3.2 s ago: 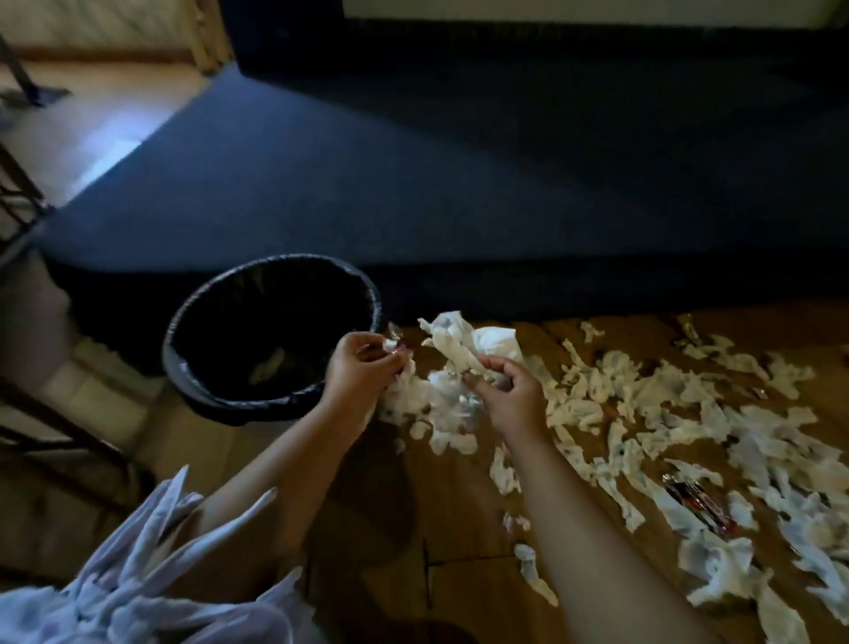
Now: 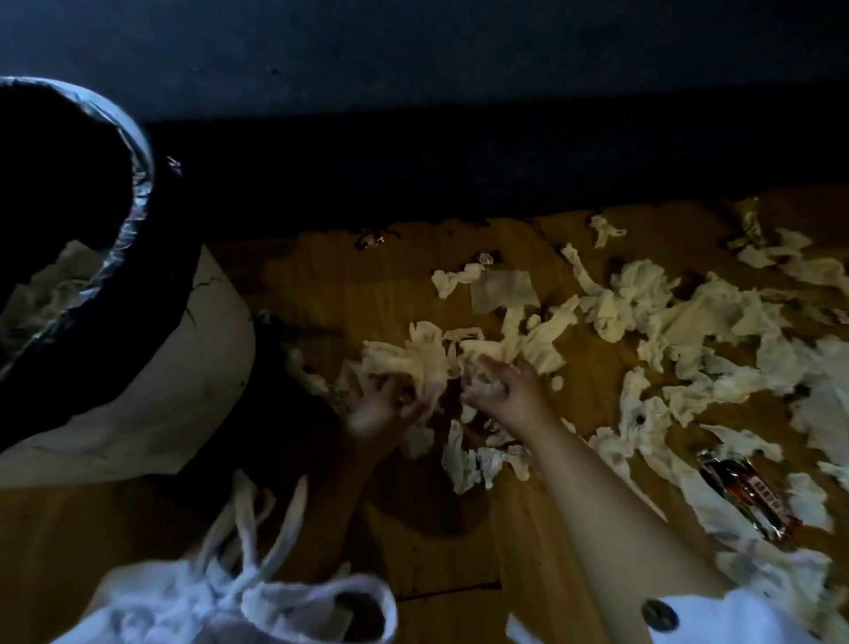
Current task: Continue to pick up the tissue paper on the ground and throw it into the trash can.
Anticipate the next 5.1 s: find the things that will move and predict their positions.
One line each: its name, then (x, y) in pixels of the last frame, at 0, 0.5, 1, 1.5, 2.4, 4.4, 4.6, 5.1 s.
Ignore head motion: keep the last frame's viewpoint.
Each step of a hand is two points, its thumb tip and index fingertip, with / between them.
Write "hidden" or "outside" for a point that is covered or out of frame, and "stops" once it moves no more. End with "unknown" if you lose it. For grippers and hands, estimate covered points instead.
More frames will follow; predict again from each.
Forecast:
crumpled white tissue bunch: (414, 359) (421, 373) (430, 391) (216, 361) outside hidden hidden hidden
bunch of white tissue strips: (494, 361) (523, 411) (512, 438) (419, 396) outside hidden hidden hidden
small shiny candy wrapper: (374, 239) (374, 239) (374, 239) (374, 239) (374, 239) (374, 239) (375, 235) (397, 235)
right hand: (467, 391)/(482, 357) (540, 437)/(545, 381) (529, 497)/(522, 481) (405, 389)/(437, 366) outside (509, 365)/(496, 349) (504, 357)/(493, 345) (493, 320)/(488, 292)

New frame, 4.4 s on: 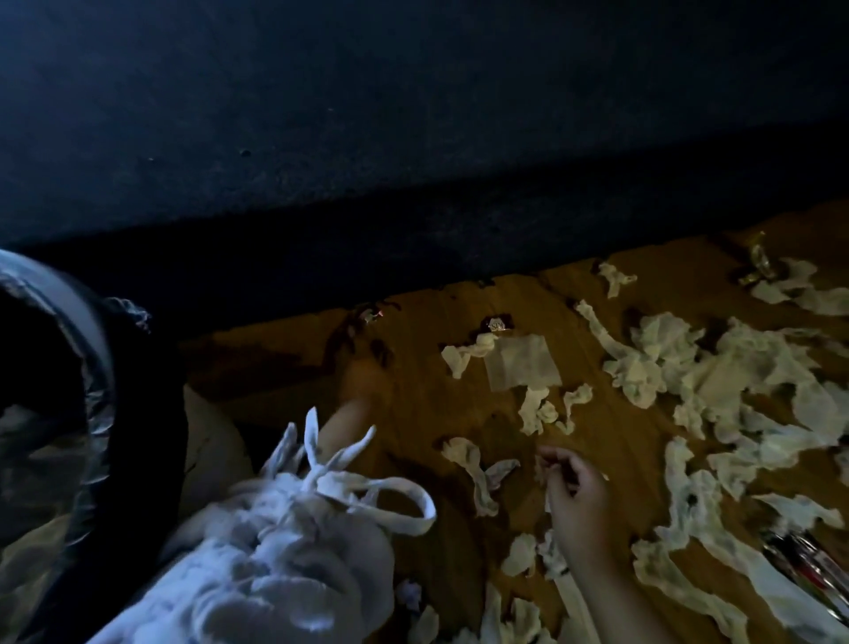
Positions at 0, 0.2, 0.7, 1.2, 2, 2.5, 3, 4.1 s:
small shiny candy wrapper: (370, 315) (372, 309) (397, 309) (446, 334) (483, 438) (454, 504) outside hidden
small twisted tissue piece: (467, 353) (467, 353) (467, 353) (477, 352) (493, 472) (490, 511) outside hidden
thin square tissue with scraps: (521, 363) (521, 363) (521, 365) (521, 387) (583, 480) (617, 575) outside outside
left hand: (394, 346)/(364, 335) (391, 347)/(368, 324) (419, 327)/(389, 297) (477, 363)/(463, 328) (468, 457)/(485, 439) (470, 518)/(466, 494) outside unknown
right hand: (547, 460)/(534, 449) (540, 450)/(526, 438) (514, 393)/(503, 360) (523, 412)/(509, 402) (587, 499)/(573, 477) (625, 609)/(615, 569) outside/(611, 594) unknown

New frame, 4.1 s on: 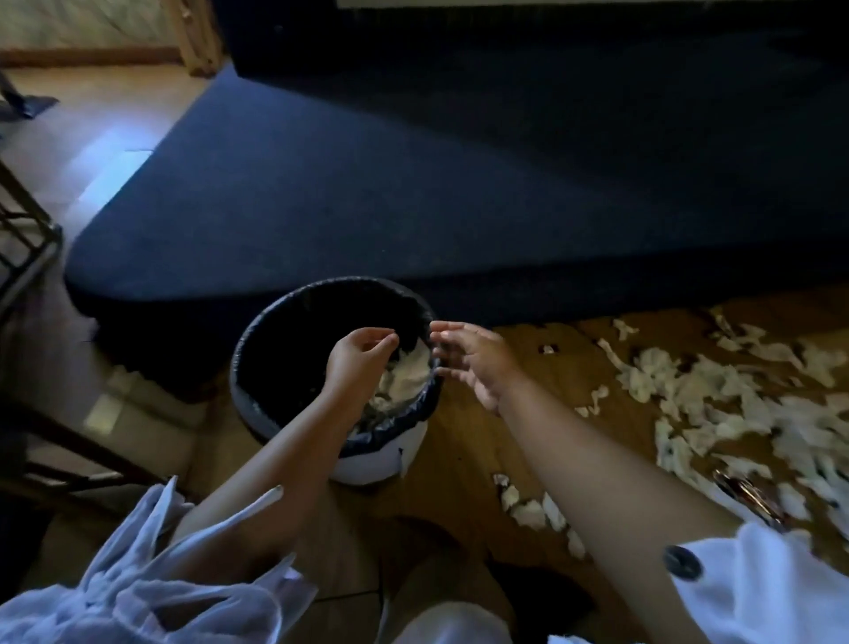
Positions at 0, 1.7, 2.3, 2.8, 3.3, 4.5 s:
small wad of tissue scraps: (527, 513) hidden (554, 453) (549, 456) (550, 431) (366, 394)
bunch of white tissue scraps: (557, 515) (594, 474) (605, 442) (582, 413) (623, 457) (413, 363)
right hand: (443, 335)/(429, 329) (585, 480)/(592, 471) (603, 444)/(607, 436) (586, 417)/(588, 410) (607, 445)/(613, 448) (418, 320)/(410, 318)

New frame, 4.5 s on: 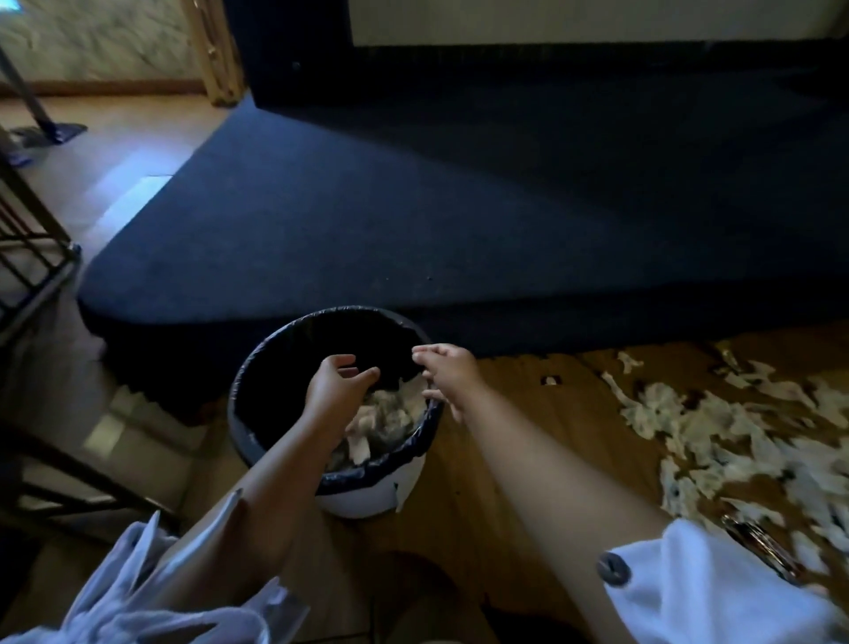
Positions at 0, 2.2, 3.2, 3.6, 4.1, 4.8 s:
small dark candy wrapper: (550, 380) (559, 398) (637, 477) (626, 473) (472, 455) hidden
bunch of long white tissues: (679, 489) (659, 469) (735, 526) (708, 479) (539, 424) (359, 389)
red and black snack wrapper: (760, 544) (760, 544) (756, 532) (740, 500) (567, 418) hidden
left hand: (379, 365)/(353, 356) (561, 400)/(558, 403) (654, 485)/(654, 475) (649, 481)/(642, 473) (491, 463)/(483, 451) (350, 391)/(325, 376)
right hand: (415, 355)/(408, 353) (664, 487)/(664, 486) (735, 540)/(745, 538) (706, 492)/(721, 488) (543, 412)/(558, 399) (370, 377)/(380, 369)

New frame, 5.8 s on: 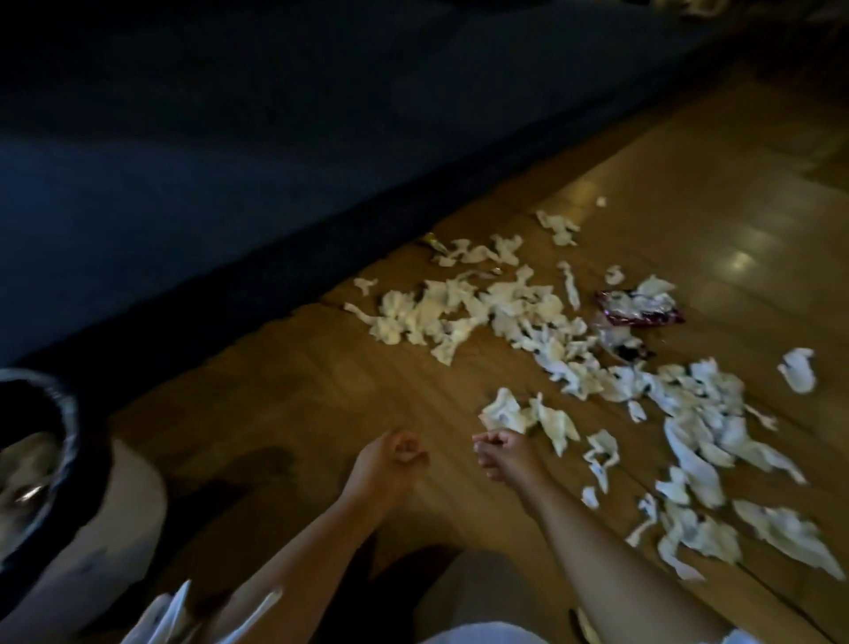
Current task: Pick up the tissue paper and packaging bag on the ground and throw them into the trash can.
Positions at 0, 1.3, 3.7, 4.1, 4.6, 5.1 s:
crumpled white tissue: (507, 413) (518, 425) (526, 425) (502, 426) (327, 404) outside
twisted white tissue bunch: (601, 455) (594, 450) (610, 509) (574, 469) (389, 411) (56, 432)
left hand: (425, 454)/(420, 440) (511, 428)/(508, 427) (531, 431)/(521, 417) (514, 425)/(501, 416) (336, 421)/(329, 412) outside
right hand: (475, 447)/(472, 446) (593, 447)/(592, 447) (615, 511)/(619, 504) (580, 458)/(582, 453) (390, 409)/(391, 400) (43, 430)/(64, 407)

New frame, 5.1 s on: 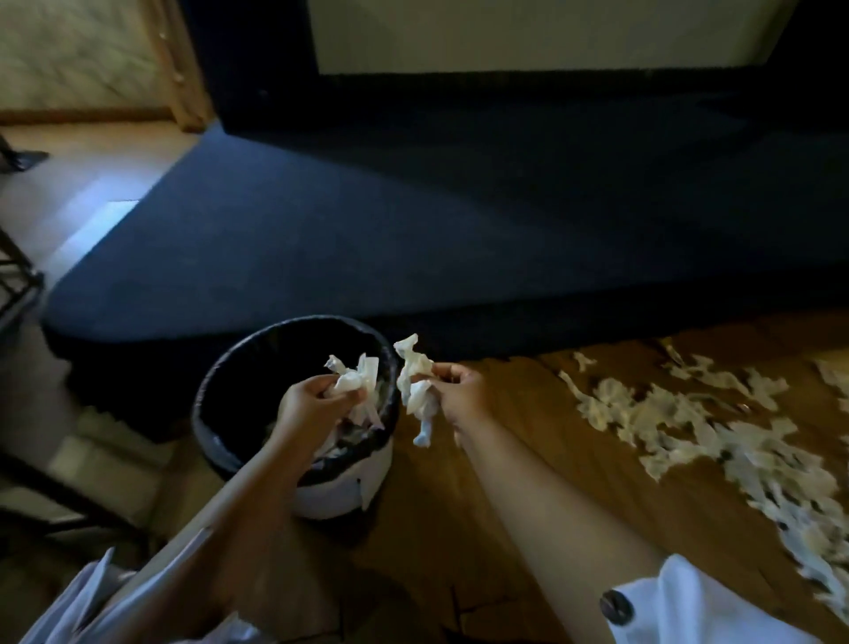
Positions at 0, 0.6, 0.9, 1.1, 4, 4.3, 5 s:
crumpled white tissue: (356, 384) (325, 411) hidden hidden hidden hidden hidden
twisted white tissue bunch: (417, 384) (364, 399) hidden hidden hidden hidden hidden
small crumpled white tissue: outside outside outside outside hidden outside (674, 636)
wide crumpled white tissue: outside outside outside outside hidden outside (721, 643)
left hand: (366, 392)/(358, 386) (329, 364)/(308, 354) (527, 452)/(526, 439) outside/(708, 643) unknown
right hand: (415, 379)/(422, 369) (369, 365)/(367, 357) (567, 477)/(565, 468) outside unknown

